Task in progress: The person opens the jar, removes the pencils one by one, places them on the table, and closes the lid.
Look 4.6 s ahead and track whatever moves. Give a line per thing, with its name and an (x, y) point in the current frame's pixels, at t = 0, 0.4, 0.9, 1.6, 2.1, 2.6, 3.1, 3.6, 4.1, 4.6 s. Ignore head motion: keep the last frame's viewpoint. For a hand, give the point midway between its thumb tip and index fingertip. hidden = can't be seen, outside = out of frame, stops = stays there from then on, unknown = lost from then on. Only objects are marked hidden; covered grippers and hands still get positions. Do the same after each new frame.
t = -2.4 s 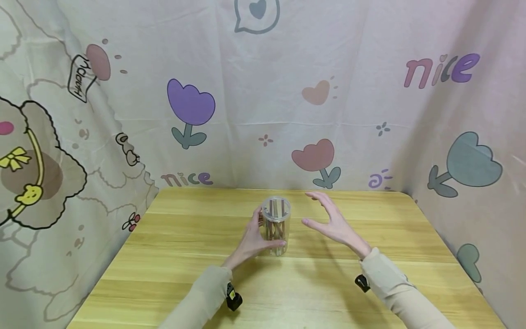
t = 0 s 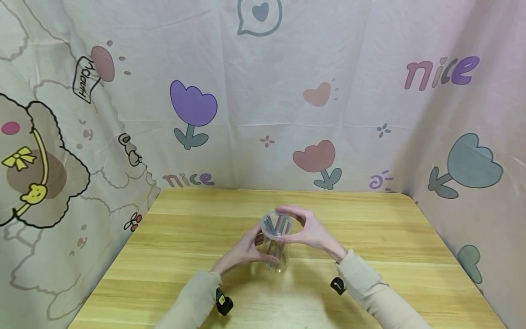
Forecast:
round translucent lid: (277, 224) (277, 224) (277, 224) (277, 225) (277, 225) (277, 224) (278, 225) (277, 224) (278, 223) (287, 218)
right hand: (272, 227) (273, 225) (271, 223) (272, 225) (270, 224) (270, 225) (272, 226) (269, 227) (272, 225) (285, 218)

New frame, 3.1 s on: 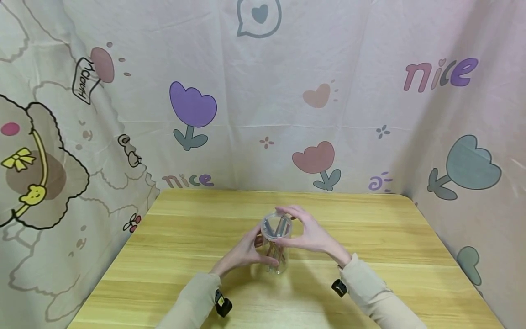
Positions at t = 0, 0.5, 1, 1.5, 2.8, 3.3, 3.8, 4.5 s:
round translucent lid: (277, 226) (276, 225) (277, 224) (286, 219) (312, 255) (311, 273) (307, 278) (301, 280)
right hand: (271, 227) (268, 228) (271, 226) (284, 219) (305, 260) (306, 276) (301, 284) (297, 288)

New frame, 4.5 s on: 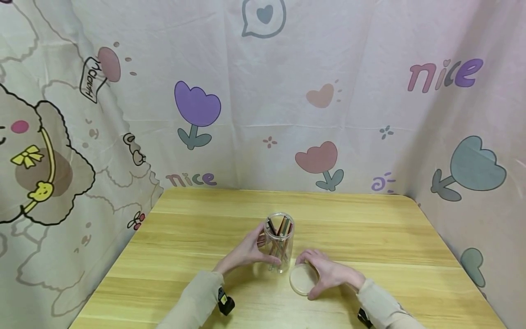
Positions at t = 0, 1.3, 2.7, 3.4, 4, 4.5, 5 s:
red pencil: hidden hidden hidden hidden (285, 240) (290, 229) (299, 217)
right hand: (299, 287) (308, 245) (289, 222) (285, 227) (287, 219) (296, 206) (301, 196)

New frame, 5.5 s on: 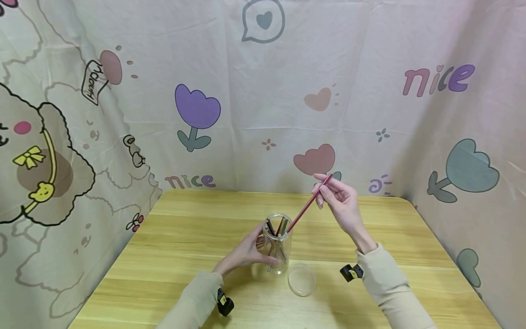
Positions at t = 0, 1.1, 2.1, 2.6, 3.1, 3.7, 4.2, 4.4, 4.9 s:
red pencil: (308, 205) (325, 221) (326, 240) (327, 242) (325, 246) stops
right hand: (313, 183) (321, 194) (319, 218) (319, 223) (316, 228) stops

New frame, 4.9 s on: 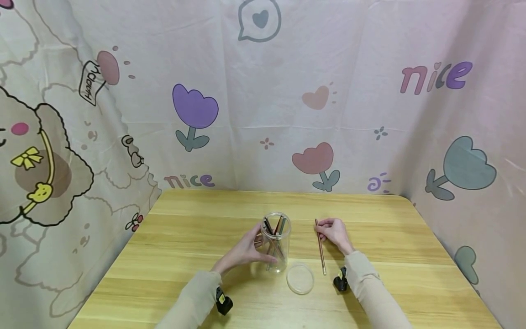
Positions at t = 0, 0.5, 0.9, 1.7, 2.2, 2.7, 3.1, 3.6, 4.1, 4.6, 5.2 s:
right hand: (313, 230) (314, 229) (315, 224) (304, 212) (287, 215) (278, 220) (276, 220) (276, 220) (275, 222) (276, 219) (279, 212)

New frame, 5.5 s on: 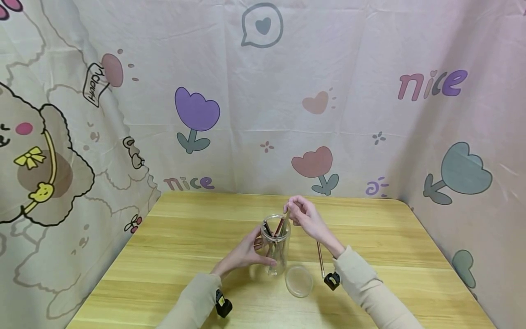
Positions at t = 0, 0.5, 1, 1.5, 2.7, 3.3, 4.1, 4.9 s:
yellow pencil: (281, 231) (287, 224) (290, 217) (299, 204) (321, 198) (326, 210) (327, 225) (326, 236)
right hand: (282, 208) (289, 198) (295, 189) (303, 182) (328, 173) (325, 185) (322, 200) (319, 214)

